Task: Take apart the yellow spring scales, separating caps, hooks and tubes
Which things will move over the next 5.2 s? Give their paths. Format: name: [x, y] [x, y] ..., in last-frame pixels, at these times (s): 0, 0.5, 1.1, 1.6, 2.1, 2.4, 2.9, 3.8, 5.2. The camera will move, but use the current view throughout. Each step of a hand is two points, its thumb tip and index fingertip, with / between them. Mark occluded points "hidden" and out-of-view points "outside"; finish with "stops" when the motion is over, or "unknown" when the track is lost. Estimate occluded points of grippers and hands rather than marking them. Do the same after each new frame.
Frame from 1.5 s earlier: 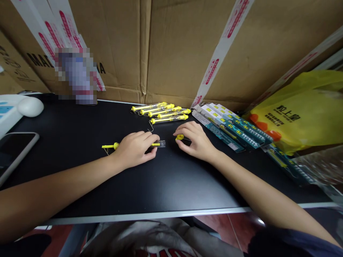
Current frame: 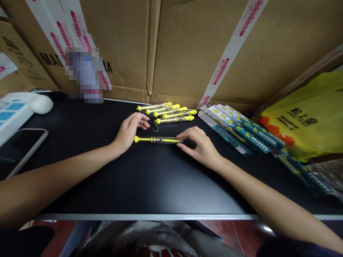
yellow spring scale rod with spring: [149, 140] [153, 141] [158, 130] [157, 125] [156, 126] [159, 128] [154, 133] [149, 125] [152, 135]
clear plastic tube: [163, 140] [164, 142] [169, 132] [171, 130] [171, 130] [171, 132] [166, 136] [168, 125] [165, 138]
short yellow adjusting screw: [175, 141] [177, 144] [183, 136] [185, 134] [185, 135] [188, 137] [182, 142] [180, 127] [179, 145]
metal hook: [121, 148] [130, 145] [137, 133] [139, 131] [141, 129] hidden hidden hidden hidden
left hand: [141, 114]/[148, 121] [145, 128]/[139, 129] [141, 129]/[141, 127] [140, 121]/[142, 121] [143, 120]/[144, 120] [145, 122]/[148, 119] [149, 134]/[145, 133] [146, 125]/[142, 127] [148, 135]/[144, 134]
right hand: [179, 144]/[178, 140] [177, 148]/[174, 142] [182, 139]/[180, 133] [185, 138]/[182, 132] [184, 138]/[182, 132] [183, 140]/[182, 133] [178, 146]/[184, 140] [198, 128]/[198, 125] [175, 150]/[175, 143]

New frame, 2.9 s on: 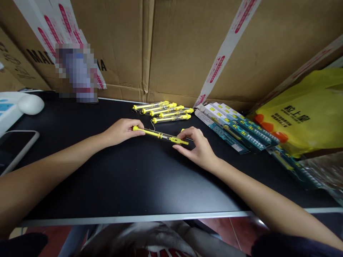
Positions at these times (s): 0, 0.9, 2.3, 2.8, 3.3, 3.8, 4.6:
yellow spring scale rod with spring: [150, 133] [146, 124] [149, 135] [150, 135] [151, 132] [153, 132] [156, 132]
clear plastic tube: [162, 136] [165, 125] [162, 138] [163, 138] [164, 132] [166, 132] [173, 131]
short yellow adjusting screw: [179, 141] [177, 126] [176, 145] [178, 143] [180, 133] [182, 134] [186, 130]
left hand: [145, 134]/[142, 133] [142, 125]/[139, 127] [144, 135]/[140, 134] stops
right hand: [175, 146]/[180, 140] [194, 127]/[194, 125] [172, 149]/[172, 143] [174, 148]/[173, 142] [183, 135]/[183, 133] [184, 135]/[186, 136] [192, 128]/[193, 130]

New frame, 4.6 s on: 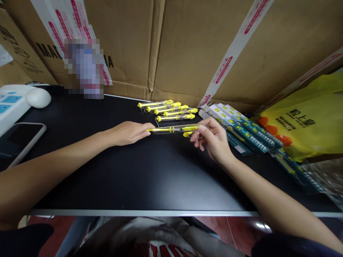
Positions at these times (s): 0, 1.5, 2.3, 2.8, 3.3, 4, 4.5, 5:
yellow spring scale rod with spring: [161, 130] [153, 124] [155, 128] [157, 132] [158, 138] [163, 144] [159, 146] [157, 150]
clear plastic tube: [178, 129] [242, 100] [202, 123] hidden hidden hidden hidden hidden
short yellow adjusting screw: [190, 128] [182, 124] [174, 135] [174, 140] [178, 146] [178, 146] [179, 149] [175, 151]
metal hook: hidden hidden hidden hidden hidden [128, 143] [119, 148] [119, 146]
left hand: [149, 134]/[151, 132] [148, 129]/[145, 131] [149, 131]/[144, 134] [149, 134]/[145, 137] [150, 139]/[147, 140] [166, 152]/[174, 139] [164, 150]/[170, 144] [165, 154]/[166, 151]
right hand: [197, 127]/[198, 129] [244, 100]/[237, 99] [202, 127]/[201, 118] [178, 148]/[175, 139] [176, 149]/[176, 147] [178, 149]/[174, 147] [175, 153]/[170, 147] [175, 153]/[176, 159]

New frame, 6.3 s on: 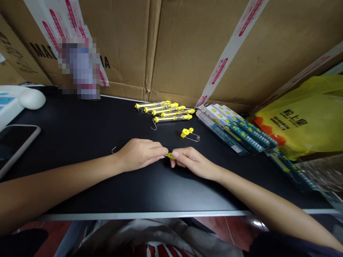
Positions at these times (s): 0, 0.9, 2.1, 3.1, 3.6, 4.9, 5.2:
yellow spring scale rod with spring: hidden [155, 149] hidden [157, 150] [154, 150] [164, 137] [152, 147]
short yellow adjusting screw: [171, 156] [169, 152] [171, 152] [192, 133] hidden [191, 138] [191, 138]
left hand: [162, 157]/[165, 156] [161, 152]/[162, 149] [161, 152]/[162, 153] [162, 154]/[164, 150] [155, 154]/[162, 148] [158, 134]/[162, 137] [162, 139]/[158, 145]
right hand: [173, 153]/[173, 168] [172, 156]/[171, 155] [173, 148]/[177, 161] [190, 135]/[191, 132] [189, 136]/[185, 134] [176, 158]/[175, 155] [172, 166]/[166, 165]

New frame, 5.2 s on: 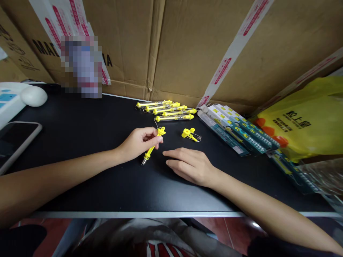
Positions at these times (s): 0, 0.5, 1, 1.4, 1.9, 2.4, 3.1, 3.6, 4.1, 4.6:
yellow spring scale rod with spring: [153, 146] [161, 153] [158, 148] [159, 152] [160, 152] [161, 143] [160, 151] [161, 154] [161, 151] [164, 155]
metal hook: hidden hidden [168, 154] [169, 152] [169, 150] [170, 148] [170, 155] [169, 161] [166, 157] [166, 160]
left hand: [164, 138]/[159, 144] [163, 155]/[164, 158] [166, 160]/[166, 145] [162, 155]/[163, 152] [163, 154]/[163, 155] [159, 142]/[160, 145] [164, 169]/[160, 153] [167, 178]/[157, 156] [166, 164]/[159, 155] [164, 167]/[162, 157]
right hand: [173, 166]/[167, 165] [176, 156]/[175, 139] [173, 159]/[170, 157] [172, 161]/[168, 155] [171, 162]/[169, 160] [174, 161]/[171, 161] [170, 168]/[169, 164] [167, 173]/[169, 165] [172, 157]/[172, 155] [172, 155]/[171, 157]

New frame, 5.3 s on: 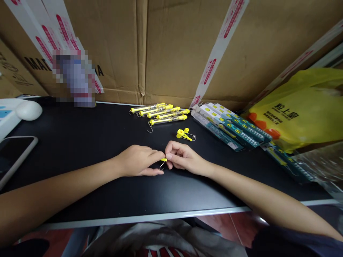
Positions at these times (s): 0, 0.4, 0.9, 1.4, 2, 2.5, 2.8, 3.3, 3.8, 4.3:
yellow spring scale rod with spring: [163, 160] [162, 159] [162, 158] [162, 160] [163, 158] [163, 159] [160, 162] [157, 156] [163, 156] [157, 151]
metal hook: [162, 165] [162, 165] [163, 164] [162, 165] [163, 165] [163, 164] [170, 149] [194, 122] [193, 130] hidden
left hand: [163, 172]/[157, 162] [165, 172]/[157, 162] [165, 170]/[157, 160] [165, 173]/[156, 162] [167, 172]/[156, 162] [166, 170]/[154, 161] [164, 167]/[152, 163] [153, 157]/[154, 158] [158, 157]/[163, 153] [152, 153]/[163, 146]
right hand: [165, 157]/[170, 158] [165, 154]/[171, 157] [165, 153]/[171, 155] [163, 154]/[167, 158] [164, 152]/[170, 165] [165, 151]/[171, 164] [174, 138]/[177, 150] [199, 114]/[204, 122] [187, 124]/[191, 130] [189, 124]/[193, 129]

